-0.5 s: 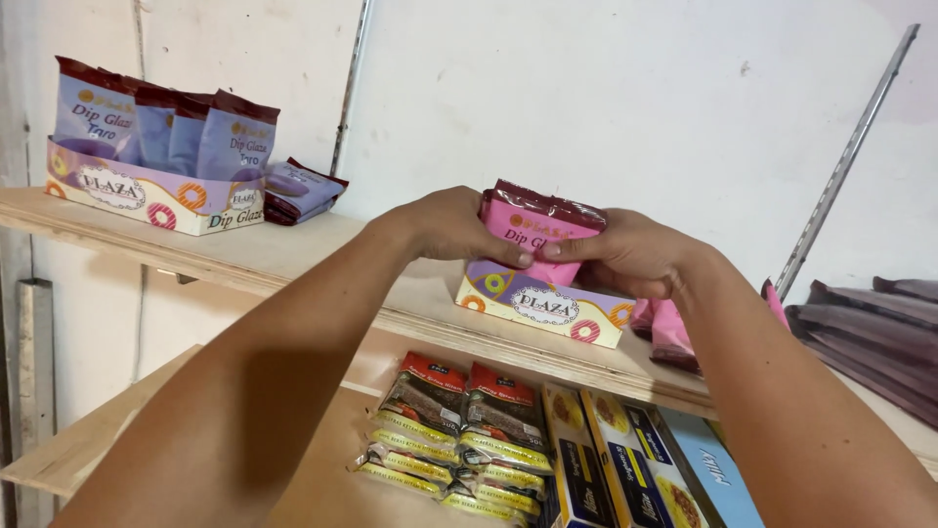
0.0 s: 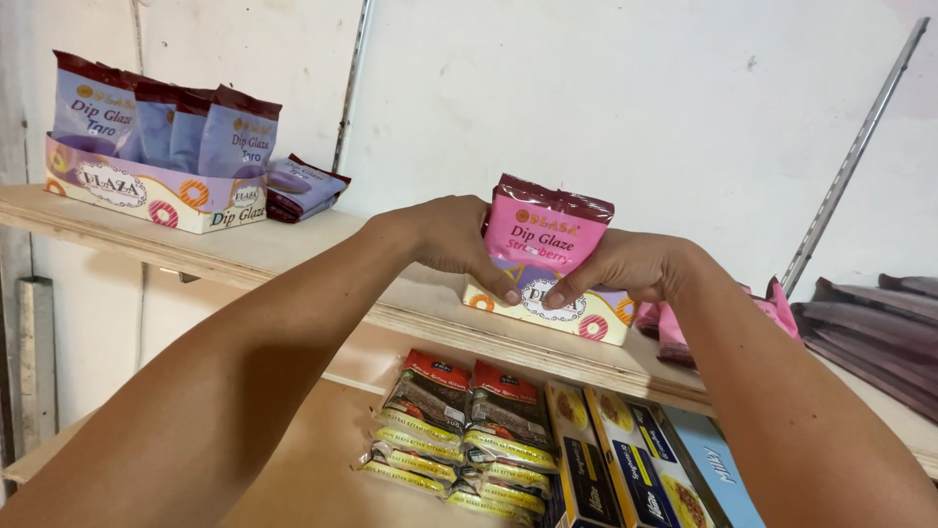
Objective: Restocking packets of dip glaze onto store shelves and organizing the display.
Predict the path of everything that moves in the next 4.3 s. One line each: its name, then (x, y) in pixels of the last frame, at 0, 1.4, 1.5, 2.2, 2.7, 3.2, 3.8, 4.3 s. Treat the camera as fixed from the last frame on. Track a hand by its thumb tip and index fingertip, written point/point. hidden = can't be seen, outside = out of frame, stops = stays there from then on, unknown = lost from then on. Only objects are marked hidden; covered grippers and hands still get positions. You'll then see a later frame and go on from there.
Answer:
pink strawberry dip glaze packet: (676, 330) (676, 330) (676, 330) (676, 330) (676, 330) (676, 330) (676, 330) (785, 307)
light pink cloth: hidden hidden hidden outside outside outside (738, 328) outside
left hand: (509, 307)/(509, 260) (518, 319)/(455, 263) (552, 356)/(476, 283) outside outside outside (682, 324)/(676, 307) (777, 259)/(782, 289)
right hand: (552, 307)/(525, 265) (599, 353)/(685, 307) (596, 375)/(670, 324) outside/(636, 525) outside outside (691, 322)/(701, 289) (797, 331)/(798, 290)

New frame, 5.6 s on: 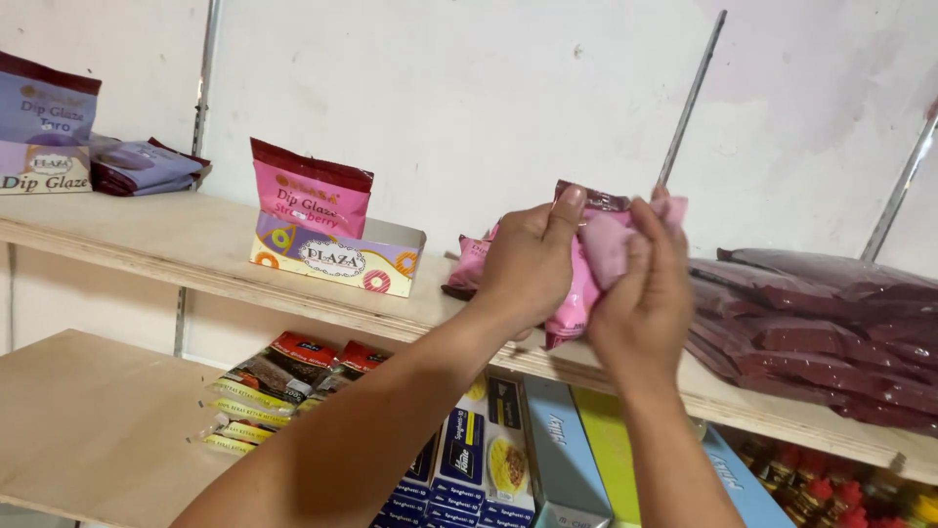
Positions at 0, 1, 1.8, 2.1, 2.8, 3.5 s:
pink strawberry dip glaze packet: (580, 264) (557, 173) (569, 209) (521, 130) (377, 149) (336, 182)
light pink cloth: (621, 243) (591, 314) (562, 305) (499, 220) (364, 196) hidden
left hand: (577, 192)/(589, 245) (511, 97)/(526, 154) (565, 120)/(536, 169) (478, 190)/(486, 170) (294, 172)/(323, 180) (281, 171)/(319, 191)
right hand: (637, 241)/(628, 204) (600, 306)/(600, 260) (577, 236)/(561, 232) (547, 147)/(521, 163) (411, 154)/(408, 176) (383, 208)/(384, 215)

